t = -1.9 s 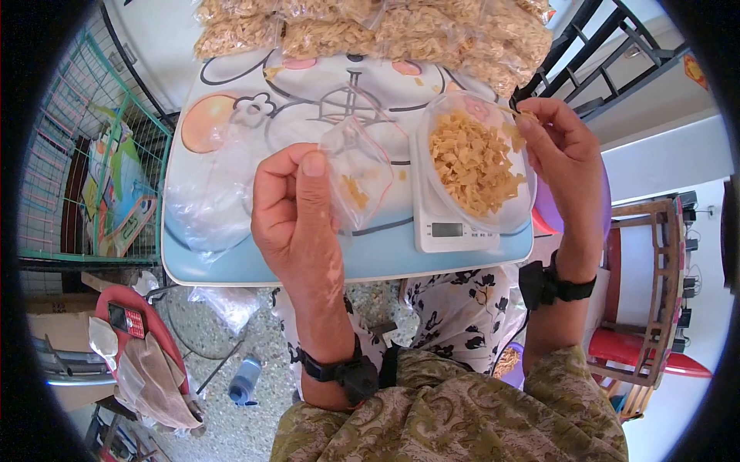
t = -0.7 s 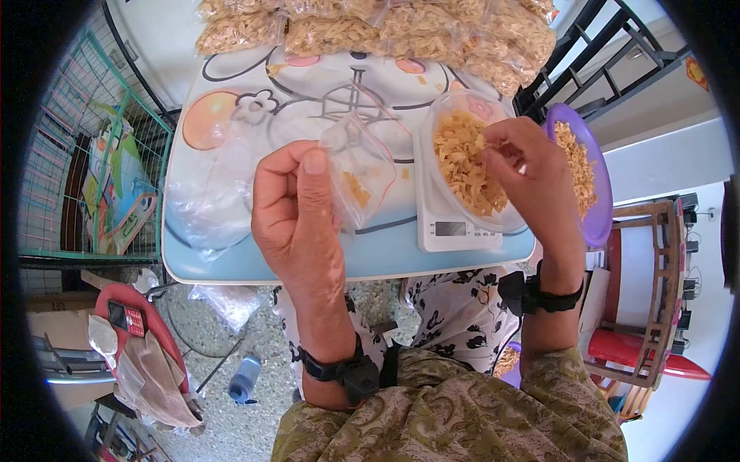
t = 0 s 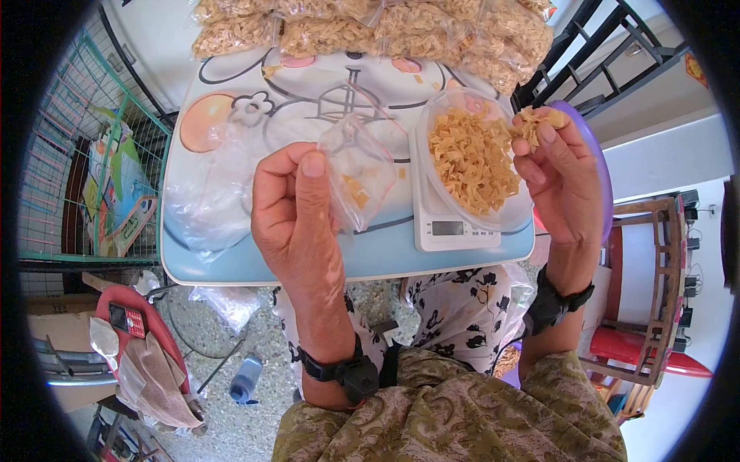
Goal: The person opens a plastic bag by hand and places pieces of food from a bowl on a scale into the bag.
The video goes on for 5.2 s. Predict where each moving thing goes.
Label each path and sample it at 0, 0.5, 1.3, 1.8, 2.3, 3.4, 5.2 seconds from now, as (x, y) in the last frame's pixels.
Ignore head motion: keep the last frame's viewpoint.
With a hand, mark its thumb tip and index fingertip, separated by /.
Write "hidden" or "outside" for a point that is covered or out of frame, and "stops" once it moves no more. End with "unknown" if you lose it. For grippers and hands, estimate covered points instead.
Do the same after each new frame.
clear zip plastic bag: (360, 167) (347, 177) (351, 178) (336, 177) (298, 177) (372, 157) (361, 159)
bunch of yellow food strips: (534, 122) (363, 174) (354, 184) (340, 181) (298, 187) hidden hidden
left hand: (309, 155)/(311, 151) (301, 162)/(307, 156) (297, 156)/(306, 152) (278, 167)/(284, 156) (230, 194)/(235, 180) (329, 151)/(327, 144) (312, 152)/(314, 148)
right hand: (547, 126)/(538, 113) (381, 186)/(376, 159) (405, 169)/(387, 159) (382, 173)/(379, 140) (379, 167)/(368, 150) (498, 185)/(496, 154) (522, 142)/(521, 133)

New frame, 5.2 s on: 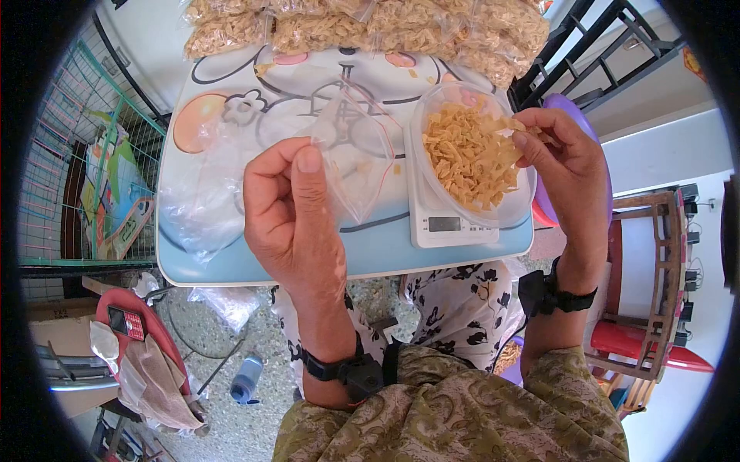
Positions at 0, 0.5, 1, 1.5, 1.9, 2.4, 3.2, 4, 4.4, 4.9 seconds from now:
clear zip plastic bag: (353, 156) (359, 156) (357, 155) (356, 155) (357, 154) (348, 158) (331, 170) (343, 157) (343, 153) (338, 158)
bunch of yellow food strips: hidden hidden (478, 154) (507, 129) (532, 112) (386, 141) (333, 178) (342, 166) (343, 163) (338, 167)
left hand: (302, 150)/(304, 145) (307, 148)/(311, 143) (305, 150)/(309, 142) (305, 146)/(310, 140) (306, 145)/(308, 140) (296, 152)/(302, 147) (280, 155)/(290, 152) (291, 149)/(294, 145) (293, 145)/(297, 143) (288, 151)/(289, 148)
right hand: (519, 136)/(517, 127) (503, 168)/(501, 124) (490, 172)/(474, 127) (517, 146)/(517, 130) (552, 123)/(543, 109) (421, 149)/(407, 120) (368, 171)/(346, 153) (494, 181)/(496, 129) (483, 172)/(482, 139) (526, 140)/(527, 134)

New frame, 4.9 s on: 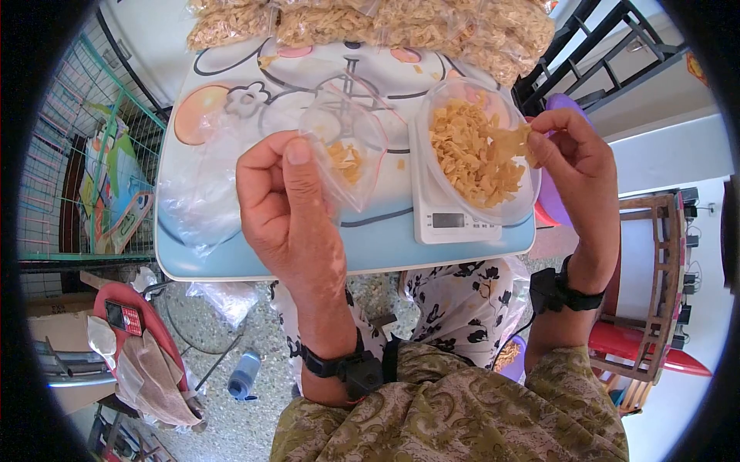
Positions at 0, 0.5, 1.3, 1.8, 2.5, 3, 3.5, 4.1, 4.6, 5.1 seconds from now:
clear zip plastic bag: (345, 150) (351, 149) (351, 148) (350, 148) (352, 148) (351, 148) (353, 148) (355, 149) (358, 155) (331, 163)
bunch of yellow food strips: hidden hidden hidden hidden hidden (460, 124) (515, 102) (511, 115) (367, 151) (330, 153)
left hand: (294, 142)/(294, 139) (303, 140)/(303, 137) (299, 142)/(301, 138) (300, 139)/(303, 138) (303, 136)/(306, 135) (302, 140)/(304, 137) (304, 140)/(306, 136) (309, 144)/(307, 135) (321, 139)/(325, 135) (291, 146)/(300, 142)
right hand: (532, 138)/(534, 132) (505, 130)/(503, 119) (473, 147)/(481, 124) (538, 119)/(533, 112) (511, 118)/(511, 113) (458, 136)/(464, 107) (532, 109)/(525, 100) (533, 119)/(522, 105) (394, 148)/(393, 131) (342, 152)/(343, 134)

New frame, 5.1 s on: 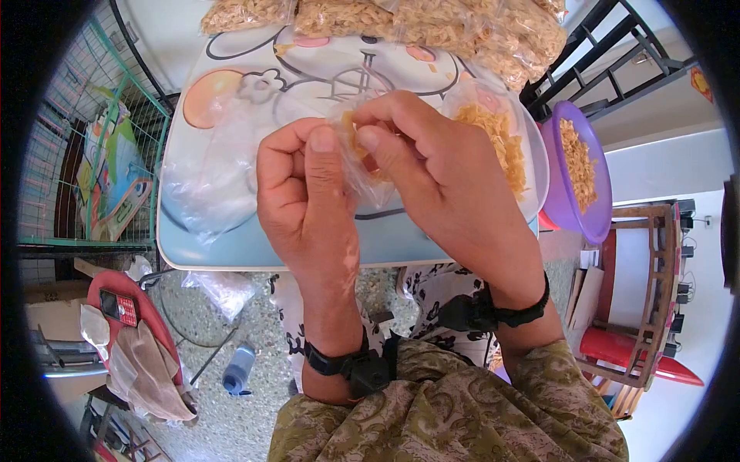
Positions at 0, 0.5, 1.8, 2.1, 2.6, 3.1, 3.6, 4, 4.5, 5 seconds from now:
clear zip plastic bag: (361, 150) (365, 149) (392, 160) (404, 146) (405, 146) (409, 146) (405, 148) (386, 154) stops
bunch of yellow food strips: hidden hidden hidden (492, 157) (548, 132) (549, 126) (437, 137) (390, 151) (391, 168) hidden
left hand: (321, 129)/(329, 127) (318, 135)/(322, 129) (331, 143)/(334, 138) (352, 131)/(353, 125) (357, 125)/(358, 122) (367, 127)/(364, 124) (367, 126)/(367, 125) (350, 127)/(352, 125) (343, 126)/(345, 127) (331, 131)/(333, 126)
right hand: (371, 140)/(372, 122) (399, 191)/(364, 163) (509, 173)/(510, 136) (491, 170)/(490, 139) (558, 132)/(552, 112) (562, 132)/(543, 108) (462, 140)/(450, 103) (416, 151)/(422, 140) (417, 189)/(396, 143) (419, 206)/(398, 156)

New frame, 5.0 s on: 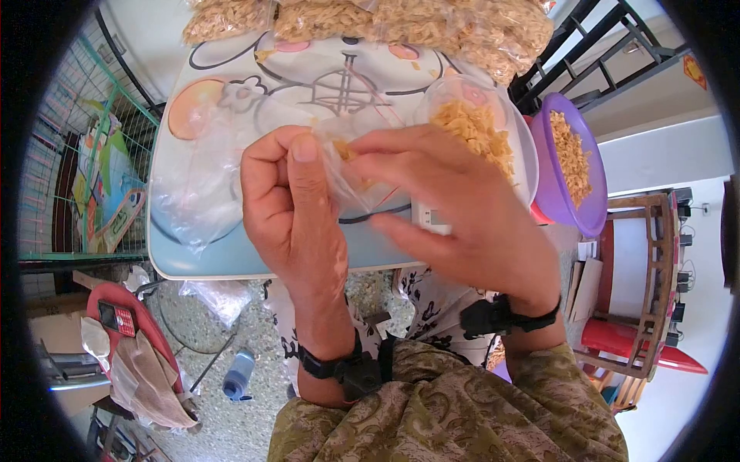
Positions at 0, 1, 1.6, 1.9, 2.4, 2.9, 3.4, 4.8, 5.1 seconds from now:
clear zip plastic bag: (358, 156) (371, 152) (371, 151) (370, 150) (368, 152) (388, 149) (390, 146) (355, 162) (352, 166)
bunch of yellow food strips: hidden hidden hidden (479, 150) (505, 132) (529, 113) (531, 114) (364, 153) (358, 159)
left hand: (302, 140)/(305, 134) (316, 135)/(317, 130) (313, 130)/(321, 129) (311, 129)/(319, 128) (308, 134)/(313, 133) (331, 136)/(334, 130) (340, 131)/(342, 129) (304, 135)/(315, 135) (307, 140)/(319, 140)
right hand: (396, 210)/(371, 161) (499, 121)/(504, 111) (499, 161)/(495, 122) (479, 171)/(477, 123) (510, 143)/(511, 129) (555, 120)/(544, 108) (555, 126)/(543, 112) (396, 168)/(388, 136) (392, 198)/(364, 178)

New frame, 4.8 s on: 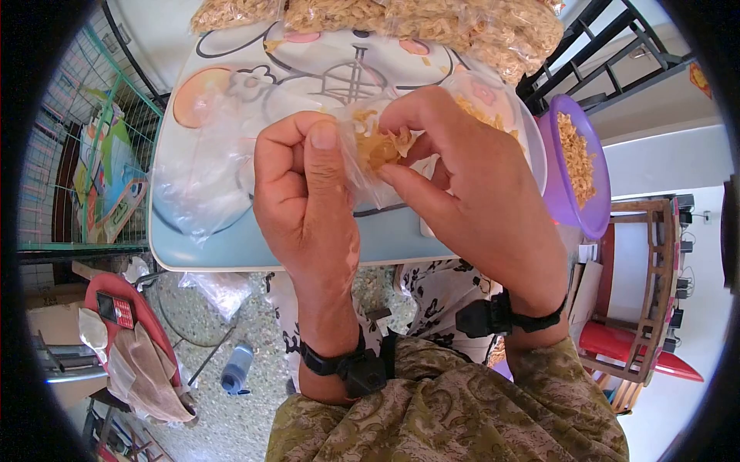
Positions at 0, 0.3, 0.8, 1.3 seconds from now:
clear zip plastic bag: (370, 152) (368, 156) (367, 158) (343, 161)
bunch of yellow food strips: (379, 144) (374, 149) (363, 158) (355, 174)
left hand: (319, 122)/(330, 124) (323, 128)/(334, 129) (300, 132)/(314, 129) (217, 161)/(216, 144)
right hand: (411, 160)/(404, 128) (405, 191)/(378, 170) (417, 141)/(408, 113) (385, 92)/(392, 85)

